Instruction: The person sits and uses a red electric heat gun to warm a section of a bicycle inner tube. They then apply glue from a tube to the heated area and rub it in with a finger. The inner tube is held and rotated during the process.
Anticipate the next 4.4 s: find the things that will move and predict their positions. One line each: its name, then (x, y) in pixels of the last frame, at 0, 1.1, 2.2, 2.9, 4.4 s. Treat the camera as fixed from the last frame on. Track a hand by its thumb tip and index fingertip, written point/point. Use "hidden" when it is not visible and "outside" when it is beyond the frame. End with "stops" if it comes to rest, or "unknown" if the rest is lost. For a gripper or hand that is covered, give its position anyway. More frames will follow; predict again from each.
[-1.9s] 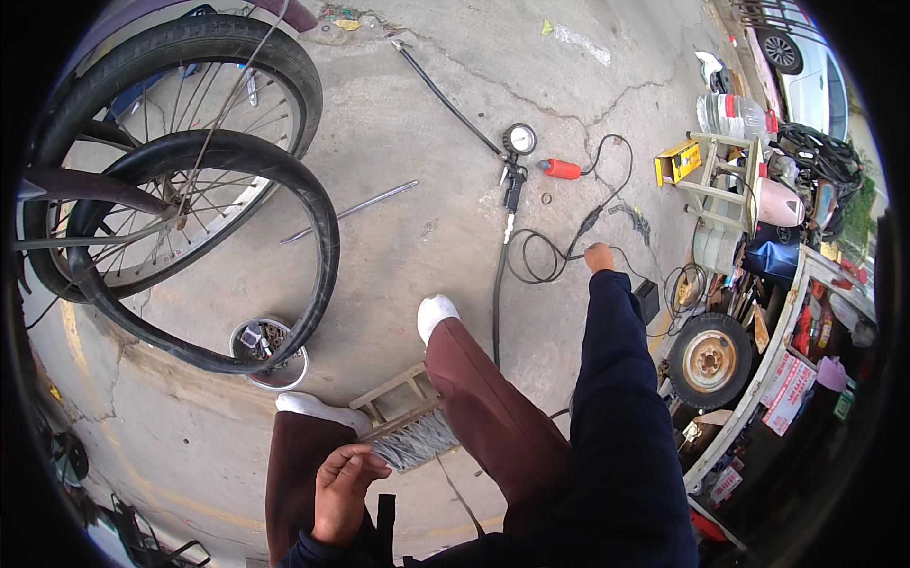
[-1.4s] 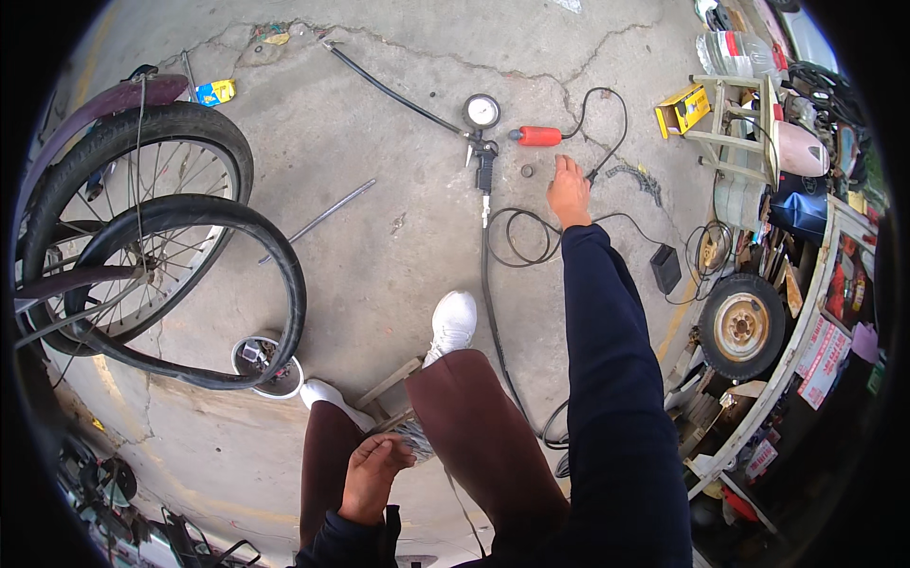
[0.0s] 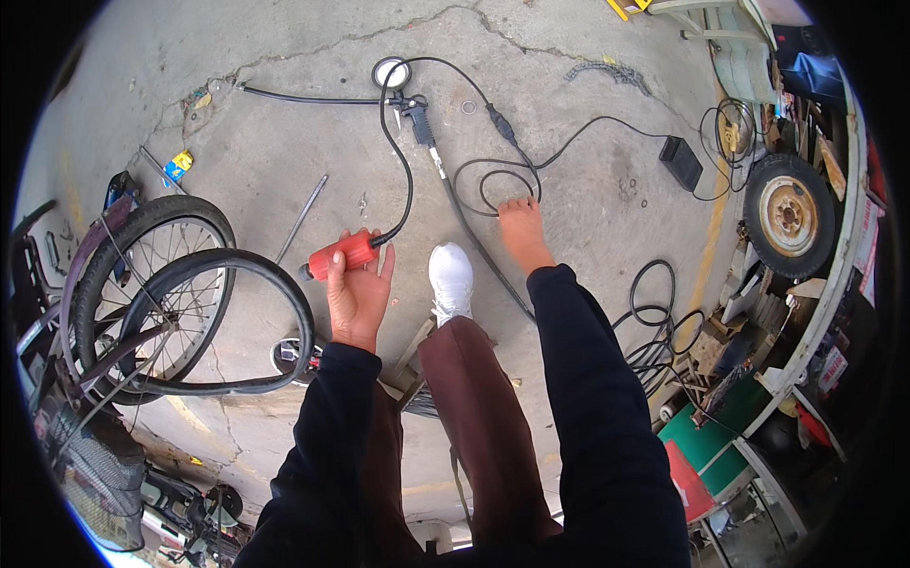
red corded rotary tool: (343, 256) (559, 177) (816, 201) (799, 302) (810, 236)
black power adapter with cord: (681, 162) (681, 162) (681, 162) (681, 162) (665, 173)
left hand: (334, 255)/(346, 235) (796, 215)/(743, 216) (832, 174)/(803, 186) (765, 317)/(745, 314) (755, 324)/(744, 323)
right hand: (505, 216)/(504, 204) (694, 423)/(705, 390) (782, 282)/(776, 276) (769, 193)/(766, 191) (683, 102)/(683, 107)

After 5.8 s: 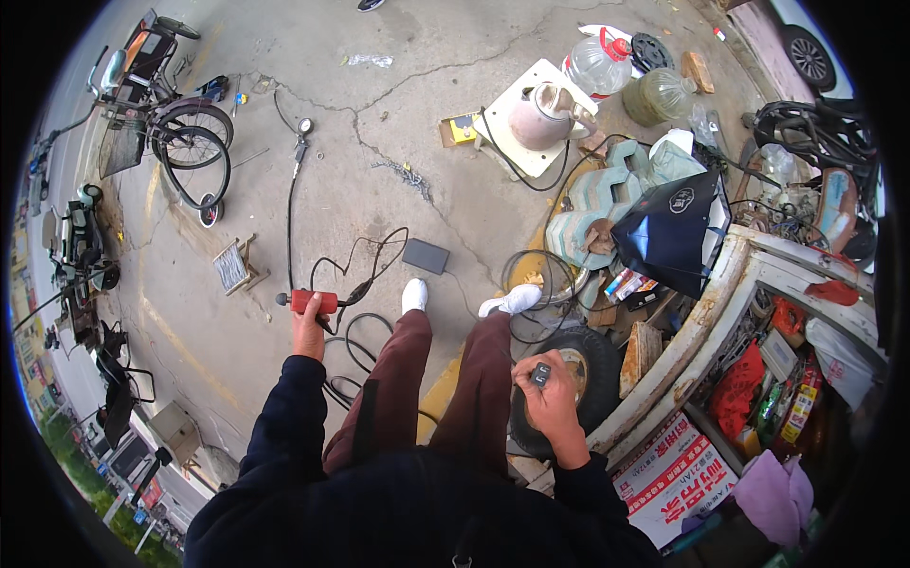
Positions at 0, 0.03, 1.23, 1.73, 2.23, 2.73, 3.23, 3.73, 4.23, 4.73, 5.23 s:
red corded rotary tool: (313, 301) (313, 302) hidden (481, 258) (528, 297) (546, 372) (537, 336) (437, 186) (487, 246) (478, 282) (431, 277)
black power adapter with cord: (425, 256) (419, 259) (426, 534) outside outside (480, 553) (497, 404) (418, 430) outside outside (600, 537)
left hand: (311, 294)/(311, 297) (313, 293)/(312, 297) (457, 273)/(468, 259) (523, 298)/(523, 276) (542, 329)/(544, 284) (555, 424)/(570, 368) (572, 379)/(565, 338) (482, 226)/(464, 193) (508, 281)/(499, 250) (487, 309)/(501, 308) (444, 286)/(443, 290)
right hand: (519, 368)/(524, 372) (515, 375)/(522, 379) outside unknown

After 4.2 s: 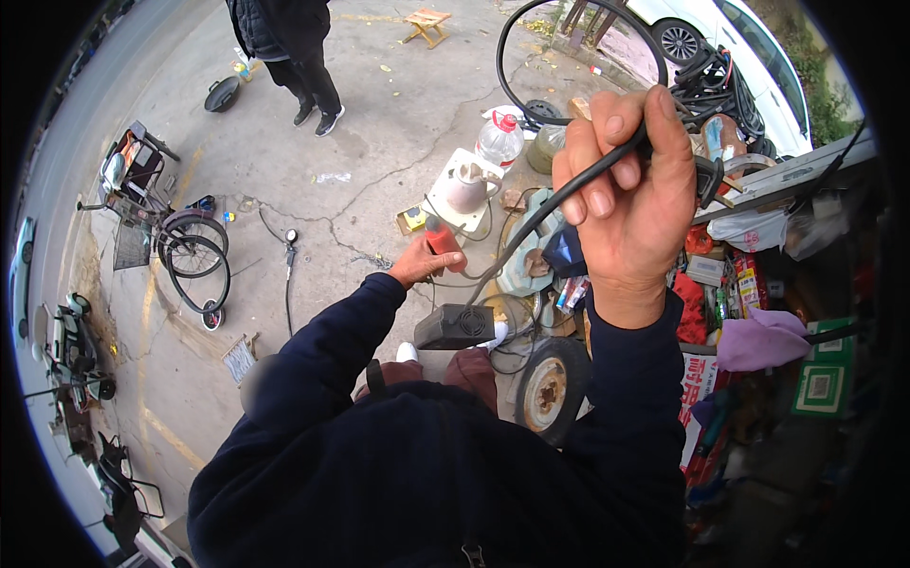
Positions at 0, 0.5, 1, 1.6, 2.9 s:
red corded rotary tool: (445, 246) (449, 288) (419, 287) (428, 282) (451, 276)
black power adapter with cord: (455, 327) (480, 277) (496, 239) (534, 234) (503, 242)
left hand: (460, 257)/(453, 250) (459, 301)/(469, 304) (428, 287)/(428, 296) (439, 279)/(439, 283) (460, 271)/(463, 281)
right hand: (667, 92)/(618, 143) (803, 55)/(779, 44) (700, 130)/(679, 132) (783, 145)/(737, 132) (788, 108)/(753, 95)

